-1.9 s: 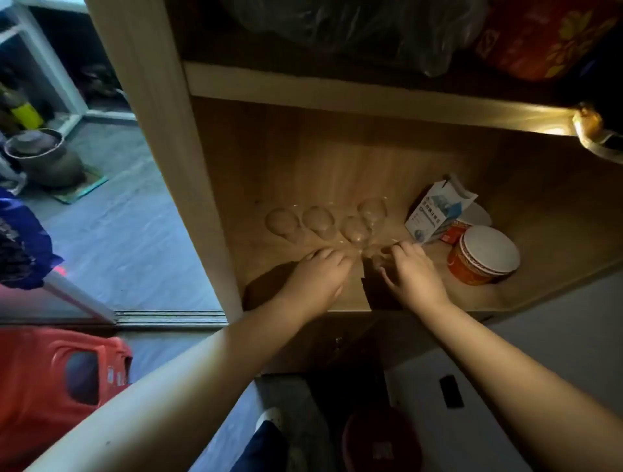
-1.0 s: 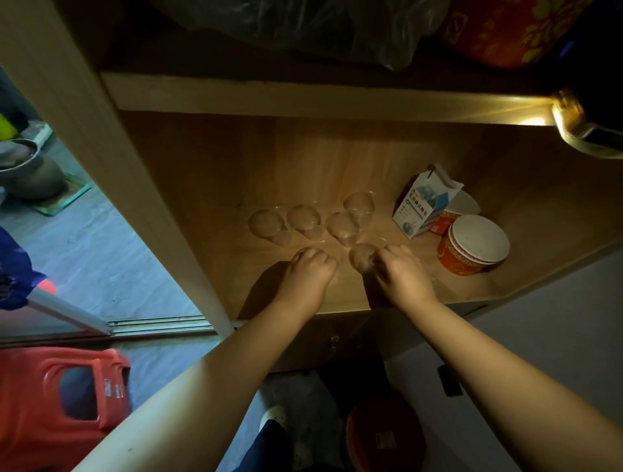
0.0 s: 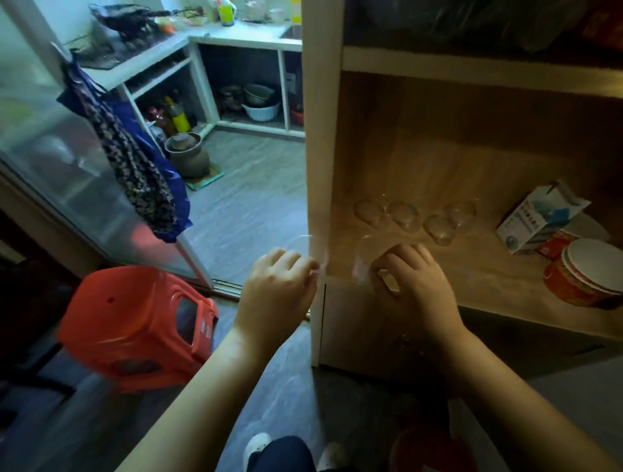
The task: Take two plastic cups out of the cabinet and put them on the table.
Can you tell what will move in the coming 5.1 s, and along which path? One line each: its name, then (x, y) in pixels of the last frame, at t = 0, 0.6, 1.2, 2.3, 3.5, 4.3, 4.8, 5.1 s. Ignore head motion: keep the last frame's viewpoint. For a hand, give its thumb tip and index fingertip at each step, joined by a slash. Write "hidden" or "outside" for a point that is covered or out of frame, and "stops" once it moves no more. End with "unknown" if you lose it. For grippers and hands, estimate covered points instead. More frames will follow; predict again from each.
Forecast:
clear plastic cup: (306, 255) outside outside outside outside outside outside outside
clear plastic cup: (375, 259) (92, 327) outside outside outside outside outside outside
left hand: (310, 269)/(308, 274) outside outside outside outside outside outside outside
right hand: (374, 273)/(374, 271) (98, 338)/(105, 342) outside outside outside outside outside outside

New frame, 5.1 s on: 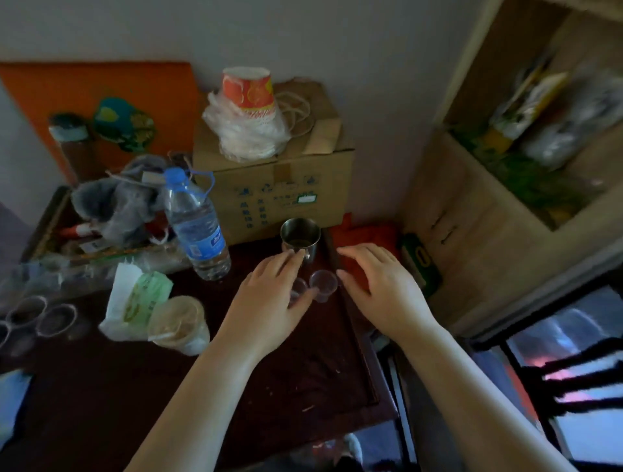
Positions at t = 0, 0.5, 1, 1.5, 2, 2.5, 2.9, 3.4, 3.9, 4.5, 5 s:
left hand: (316, 287)/(303, 245) outside unknown

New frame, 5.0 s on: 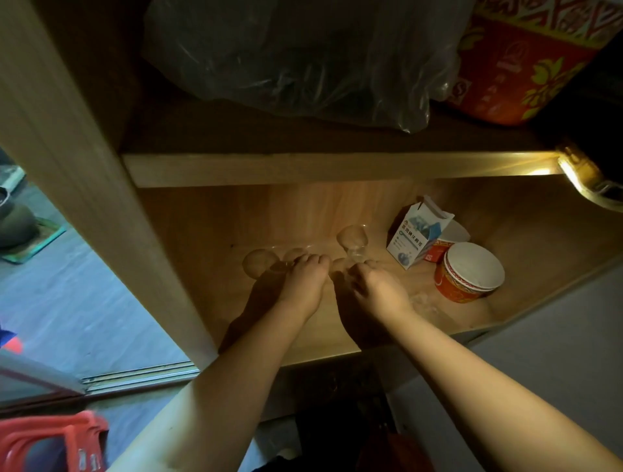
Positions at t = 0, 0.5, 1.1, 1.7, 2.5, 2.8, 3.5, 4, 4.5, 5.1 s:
clear plastic cup: (303, 261) (312, 272) (324, 285) (221, 403) hidden hidden hidden hidden hidden hidden
clear plastic cup: (347, 272) (347, 279) (365, 280) (278, 380) hidden hidden hidden hidden hidden hidden
left hand: (320, 270)/(331, 259) (333, 277)/(330, 273) (338, 291)/(337, 287) (240, 456)/(227, 468) unknown
right hand: (352, 287)/(350, 270) (348, 290)/(352, 283) (363, 302)/(366, 295) (288, 431)/(285, 415) unknown

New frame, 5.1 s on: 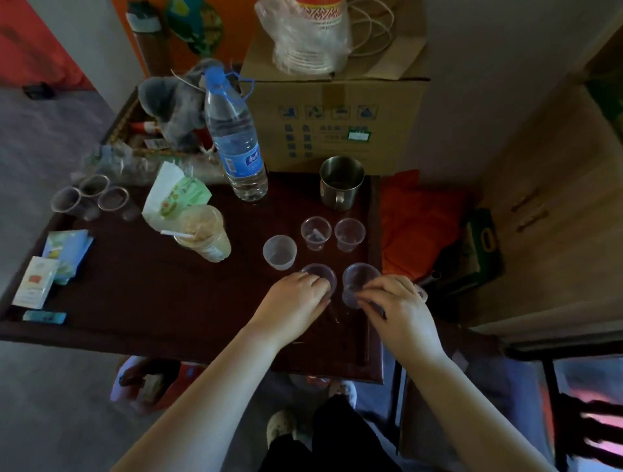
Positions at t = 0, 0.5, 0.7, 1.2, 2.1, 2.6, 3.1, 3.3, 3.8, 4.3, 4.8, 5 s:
clear plastic cup: (317, 282) (319, 260) (322, 260) (319, 257) (317, 256) (319, 256) (280, 284) hidden hidden hidden hidden hidden
clear plastic cup: (360, 284) (348, 258) (350, 262) (346, 259) (345, 259) (346, 258) (310, 291) hidden hidden hidden hidden hidden
left hand: (327, 300)/(322, 297) (328, 273)/(326, 273) (329, 276)/(327, 274) (324, 271)/(325, 269) (319, 269)/(320, 267) (326, 271)/(325, 255) (309, 323)/(314, 261) (324, 434)/(346, 313) unknown
right hand: (362, 302)/(361, 295) (351, 272)/(348, 268) (353, 280)/(349, 271) (351, 276)/(345, 269) (355, 275)/(347, 268) (356, 275)/(349, 261) (352, 323)/(383, 285) outside/(439, 393) unknown

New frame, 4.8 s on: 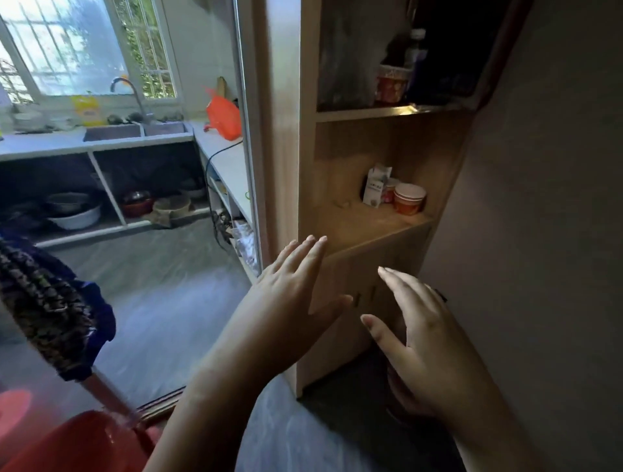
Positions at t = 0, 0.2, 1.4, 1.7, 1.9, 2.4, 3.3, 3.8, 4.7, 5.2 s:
clear plastic cup: hidden hidden (309, 208) (309, 208) (309, 208) (307, 207) (323, 210) (342, 202) (319, 219) outside
clear plastic cup: (342, 202) (342, 202) (342, 202) (342, 202) (342, 202) (344, 203) (341, 221) (345, 217) (312, 228) (173, 383)
left hand: (352, 295)/(327, 224) (359, 228)/(340, 184) (346, 213)/(329, 195) (339, 212)/(324, 195) (336, 212)/(322, 196) (321, 213)/(317, 200) (333, 210)/(334, 208) (346, 200)/(346, 195) (326, 221)/(322, 227) (178, 468)/outside
right hand: (365, 313)/(373, 265) (361, 232)/(371, 200) (355, 205)/(350, 184) (354, 205)/(349, 185) (353, 202)/(349, 190) (355, 202)/(349, 197) (353, 214)/(349, 209) (360, 206)/(358, 205) (340, 212)/(340, 214) (208, 396)/(214, 394)

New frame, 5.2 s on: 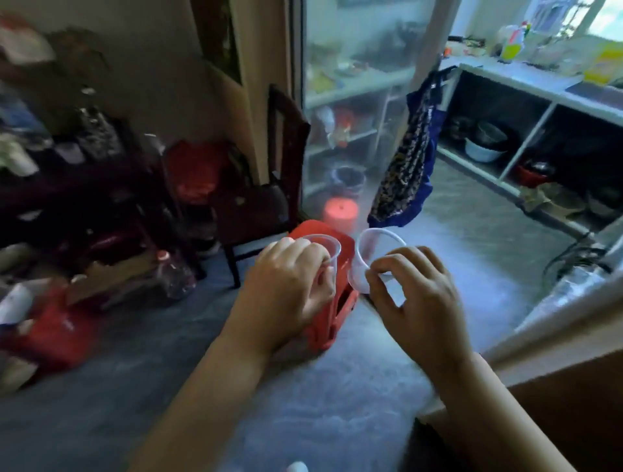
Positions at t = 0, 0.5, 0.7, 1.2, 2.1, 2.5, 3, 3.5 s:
clear plastic cup: (319, 255) (88, 244) (64, 215) (67, 124) (45, 117) (66, 132) (82, 139) (87, 146)
clear plastic cup: (377, 257) (134, 221) (107, 194) (109, 109) (60, 104) (91, 121) (99, 132) (102, 136)
left hand: (327, 266)/(316, 271) (83, 247)/(82, 260) (62, 216)/(62, 226) (71, 119)/(68, 126) (49, 115)/(46, 117) (72, 133)/(72, 132) (87, 140)/(87, 141) (92, 152)/(92, 150)
right hand: (373, 268)/(376, 274) (134, 233)/(150, 237) (110, 203)/(121, 207) (111, 115)/(118, 118) (63, 113)/(65, 112) (97, 131)/(91, 128) (106, 139)/(99, 136) (112, 144)/(105, 139)

